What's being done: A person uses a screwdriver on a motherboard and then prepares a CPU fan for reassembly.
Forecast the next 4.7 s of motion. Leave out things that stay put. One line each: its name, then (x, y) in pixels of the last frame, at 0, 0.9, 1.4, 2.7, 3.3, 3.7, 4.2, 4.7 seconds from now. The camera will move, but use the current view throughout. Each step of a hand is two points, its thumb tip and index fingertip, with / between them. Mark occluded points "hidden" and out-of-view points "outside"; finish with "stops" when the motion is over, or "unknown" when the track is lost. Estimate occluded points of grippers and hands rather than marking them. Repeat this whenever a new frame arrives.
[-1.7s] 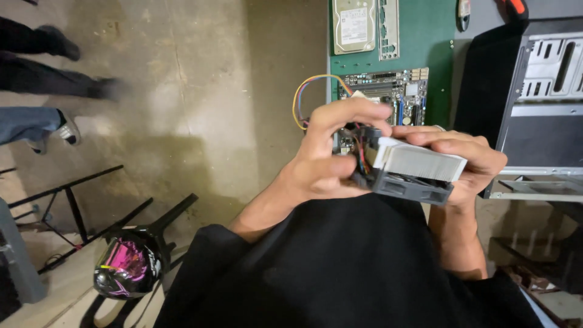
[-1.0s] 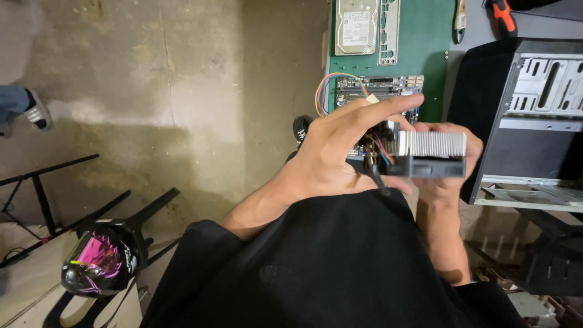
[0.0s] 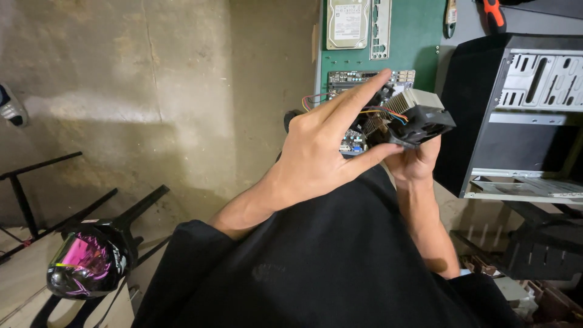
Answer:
CPU cooler with black fan and aluminium heatsink: (413, 118) (423, 155) (398, 133) (303, 158) (318, 144) (376, 198) (418, 273) (436, 304)
black plastic cooler mounting bracket: hidden hidden (382, 100) (373, 104) (386, 142) (443, 241) outside outside
left hand: (400, 146)/(384, 75) (373, 133)/(396, 117) (383, 156)/(373, 90) (291, 147)/(300, 135) (321, 148)/(315, 112) (372, 217)/(372, 139) (416, 307)/(419, 204) outside/(445, 232)
right hand: (422, 125)/(407, 101) (435, 160)/(437, 128) (409, 139)/(411, 117) (370, 121)/(373, 93) (368, 162)/(399, 131) (396, 237)/(435, 188) (445, 289)/(480, 261) outside/(487, 309)

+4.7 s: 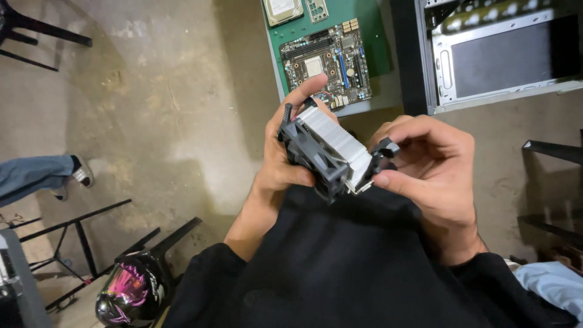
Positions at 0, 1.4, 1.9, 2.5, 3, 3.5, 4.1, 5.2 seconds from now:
CPU cooler with black fan and aluminium heatsink: (325, 152) (323, 125) (327, 118) (314, 124) (312, 125) (316, 125) (325, 121) (321, 127)
black plastic cooler mounting bracket: (379, 160) (398, 127) (376, 122) (355, 126) (362, 122) (375, 117) (376, 118) (372, 138)
left hand: (310, 179)/(319, 77) (307, 124)/(327, 57) (315, 119)/(331, 56) (297, 123)/(326, 61) (299, 128)/(322, 66) (301, 125)/(328, 83) (312, 123)/(333, 86) (311, 133)/(326, 69)
right hand: (371, 177)/(387, 146) (386, 126)/(414, 109) (362, 128)/(382, 113) (353, 138)/(365, 112) (360, 131)/(369, 97) (360, 133)/(383, 87) (370, 122)/(388, 107) (363, 150)/(384, 119)

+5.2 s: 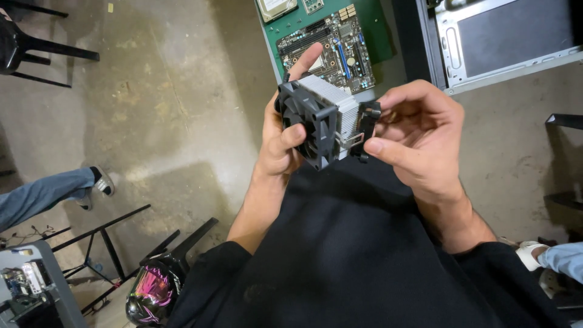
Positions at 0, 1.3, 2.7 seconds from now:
CPU cooler with black fan and aluminium heatsink: (318, 120) (323, 154) (335, 106)
black plastic cooler mounting bracket: (368, 128) (383, 141) (388, 110)
left hand: (306, 128)/(319, 58) (320, 176)/(274, 96) (336, 130)/(321, 47)
right hand: (364, 141)/(384, 106) (370, 144)/(378, 129) (379, 129)/(401, 97)

